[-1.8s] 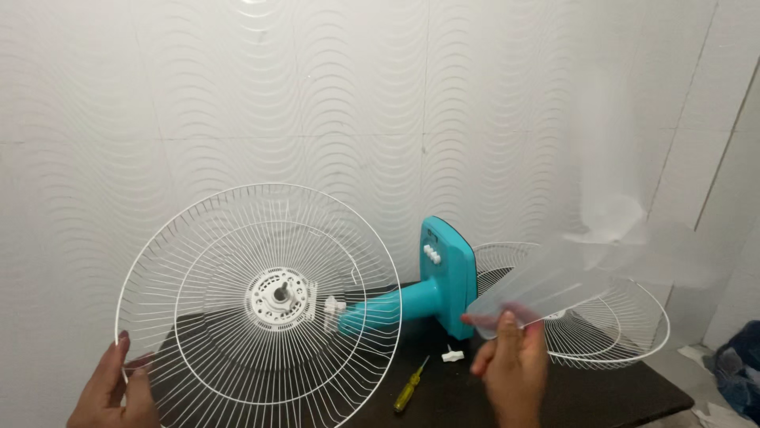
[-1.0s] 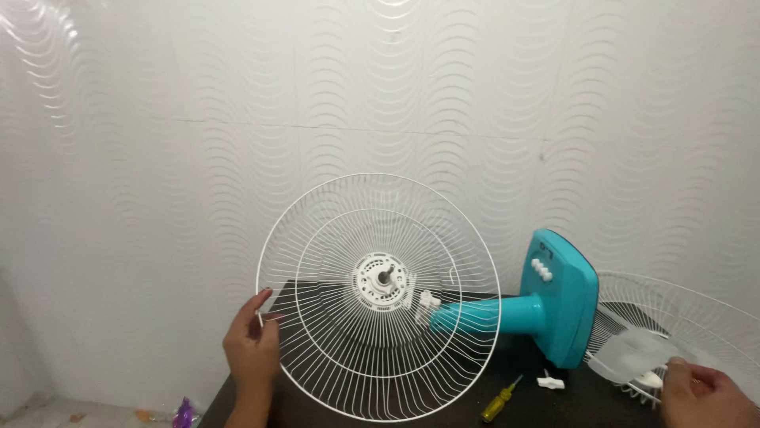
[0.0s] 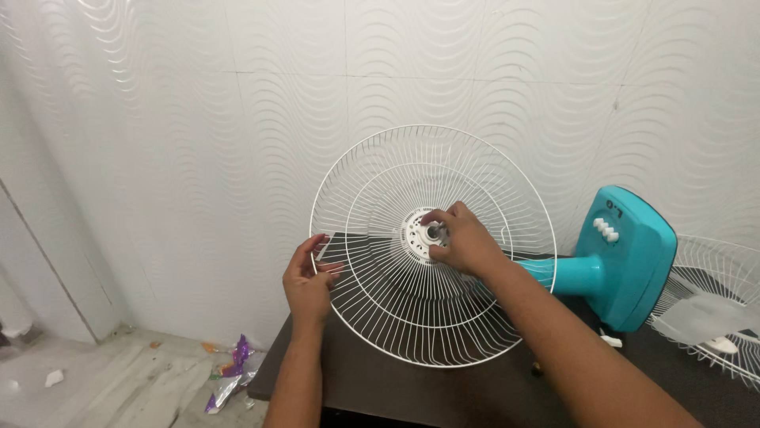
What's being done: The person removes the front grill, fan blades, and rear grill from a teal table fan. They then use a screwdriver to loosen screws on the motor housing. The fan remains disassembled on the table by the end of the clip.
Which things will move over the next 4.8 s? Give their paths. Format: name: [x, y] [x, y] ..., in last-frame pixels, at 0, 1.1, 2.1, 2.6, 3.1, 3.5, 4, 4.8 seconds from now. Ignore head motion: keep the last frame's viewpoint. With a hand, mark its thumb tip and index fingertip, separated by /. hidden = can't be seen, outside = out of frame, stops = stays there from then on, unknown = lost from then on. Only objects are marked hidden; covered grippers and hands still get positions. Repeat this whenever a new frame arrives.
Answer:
left hand: [330, 276]/[322, 235] [327, 279]/[324, 234] [327, 277]/[319, 234] [426, 247]/[422, 213] [418, 265]/[417, 232] [416, 256]/[415, 232] [422, 255]/[419, 228] [410, 258]/[406, 231]
right hand: [432, 256]/[426, 224] [421, 247]/[435, 221] [431, 253]/[451, 225] [434, 252]/[451, 229] [441, 251]/[458, 222] [417, 256]/[458, 229] [417, 248]/[456, 232] [411, 245]/[439, 230]

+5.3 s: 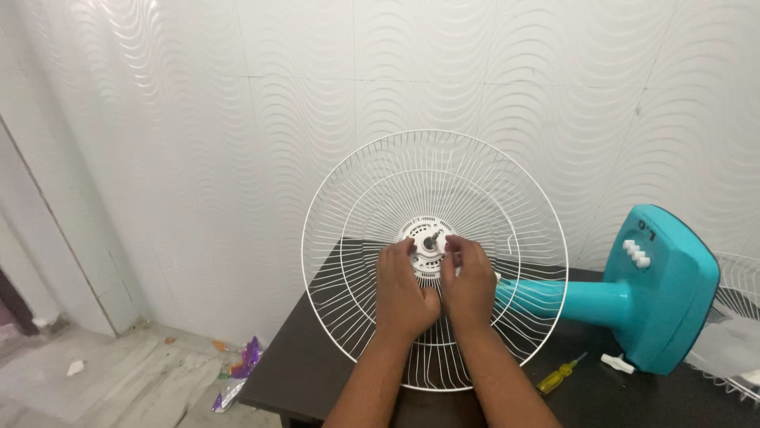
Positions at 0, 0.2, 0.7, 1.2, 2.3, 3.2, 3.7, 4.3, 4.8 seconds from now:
left hand: [422, 285]/[410, 241] [420, 285]/[403, 242] [429, 273]/[408, 241] [434, 276]/[406, 243] [428, 268]/[400, 239] [448, 282]/[421, 252] [431, 272]/[401, 240] [427, 267]/[402, 250] [423, 269]/[397, 245]
right hand: [443, 255]/[452, 239] [437, 255]/[453, 242] [418, 259]/[451, 242] [448, 256]/[464, 245] [412, 254]/[428, 235] [422, 263]/[434, 238] [429, 259]/[445, 235] [418, 264]/[435, 235] [412, 263]/[421, 232]

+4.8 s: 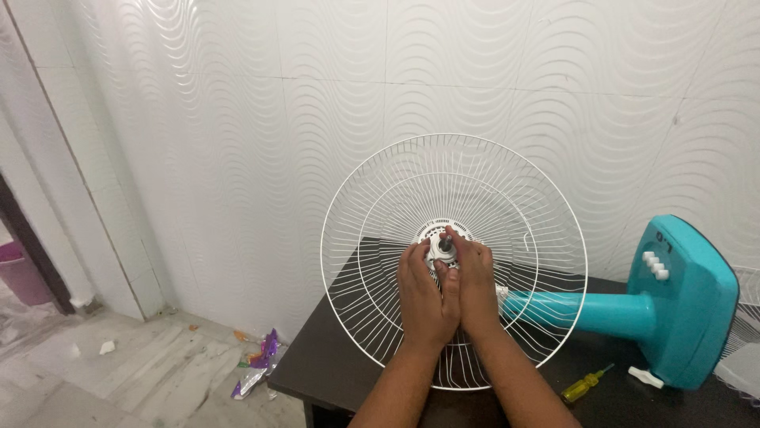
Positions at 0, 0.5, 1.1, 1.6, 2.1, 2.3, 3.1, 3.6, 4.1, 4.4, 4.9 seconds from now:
white wire rear grill with ring hub: [444, 247] [453, 257] stops
white plastic grill lock nut: [444, 246] [454, 257] stops
left hand: [451, 268]/[425, 243] [449, 272]/[442, 238] [448, 278]/[439, 240] [441, 279]/[440, 244] [445, 271]/[439, 241] [448, 277]/[435, 244] [443, 273]/[433, 245] [439, 276]/[429, 250] [452, 273]/[429, 243] [445, 277]/[432, 253] [443, 272]/[430, 244]
right hand: [439, 262]/[449, 232] [461, 256]/[455, 246] [448, 276]/[464, 253] [461, 266]/[482, 243] [445, 269]/[473, 244] [454, 272]/[473, 238] [453, 272]/[474, 246] [448, 273]/[478, 247] [462, 269]/[477, 246] [455, 274]/[476, 250] [444, 273]/[473, 250]

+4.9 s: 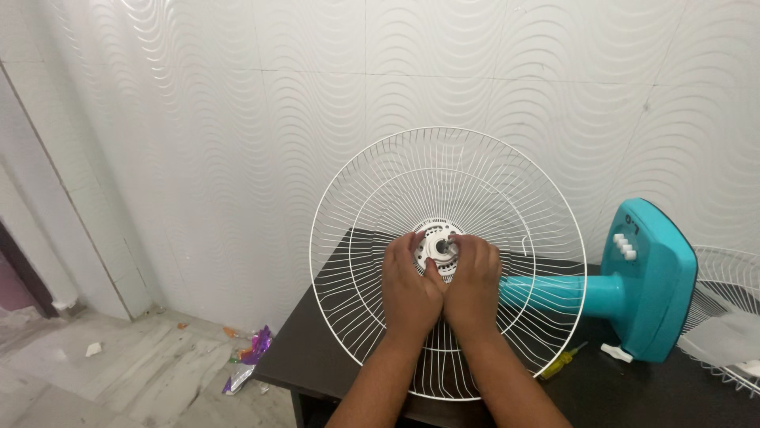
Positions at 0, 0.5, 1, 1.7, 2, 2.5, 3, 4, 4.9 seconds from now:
left hand: [427, 263]/[412, 235] [428, 261]/[422, 237] [438, 267]/[420, 238] [414, 266]/[415, 240] [414, 269]/[416, 243] [413, 270]/[411, 240] [430, 272]/[420, 241] [442, 268]/[422, 241] [435, 271]/[428, 236]
right hand: [428, 264]/[456, 240] [430, 263]/[454, 240] [439, 264]/[451, 236] [423, 258]/[459, 236] [422, 259]/[457, 236] [418, 252]/[445, 230] [436, 264]/[436, 236] [444, 264]/[473, 212] [429, 260]/[458, 232]

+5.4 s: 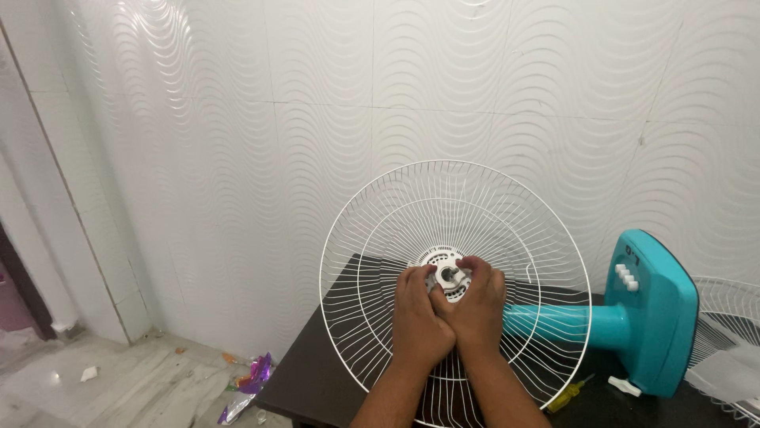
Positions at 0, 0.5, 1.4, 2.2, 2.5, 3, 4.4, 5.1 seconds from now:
white wire rear grill with ring hub: [443, 276] [443, 276] [442, 276] [441, 276] [444, 277] [444, 286] [443, 296] [448, 299]
white plastic grill lock nut: [448, 276] [446, 274] [446, 275] [445, 275] [447, 276] [454, 293] [458, 299] [465, 306]
teal fan body with white motor: [577, 325] [577, 325] [577, 325] [577, 325] [577, 325] [575, 317] [572, 316] [564, 315]
left hand: [437, 297]/[430, 268] [437, 305]/[425, 269] [438, 312]/[428, 273] [444, 302]/[428, 270] [443, 303]/[425, 272] [446, 308]/[423, 268] [450, 313]/[444, 292] [458, 322]/[458, 293]
right hand: [434, 289]/[466, 261] [449, 285]/[470, 250] [462, 275]/[461, 263] [454, 289]/[474, 254] [435, 289]/[468, 256] [436, 294]/[461, 270] [455, 288]/[468, 272] [461, 300]/[464, 292]

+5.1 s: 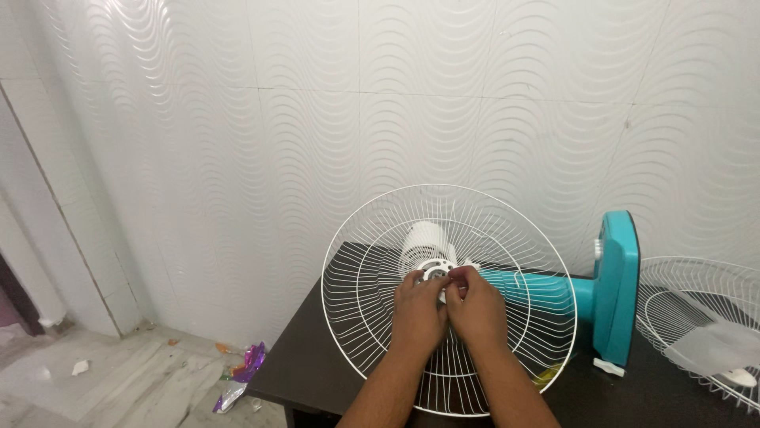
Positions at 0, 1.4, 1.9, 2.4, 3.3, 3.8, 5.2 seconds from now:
white wire rear grill with ring hub: [437, 283] [446, 280] [447, 284] [443, 280] [451, 283] [450, 275] outside
white plastic grill lock nut: [454, 289] [682, 300] [759, 411] [740, 407] stops
left hand: [447, 305]/[446, 276] [464, 312]/[449, 284] [466, 314]/[452, 285] [463, 309]/[448, 280] [292, 252]/[287, 253] [321, 280]/[327, 282] [354, 299]/[338, 290]
right hand: [450, 283]/[452, 275] [657, 317]/[674, 312] [759, 407]/outside [557, 354]/[548, 368] [551, 379]/[551, 367] [551, 384]/[549, 359] outside

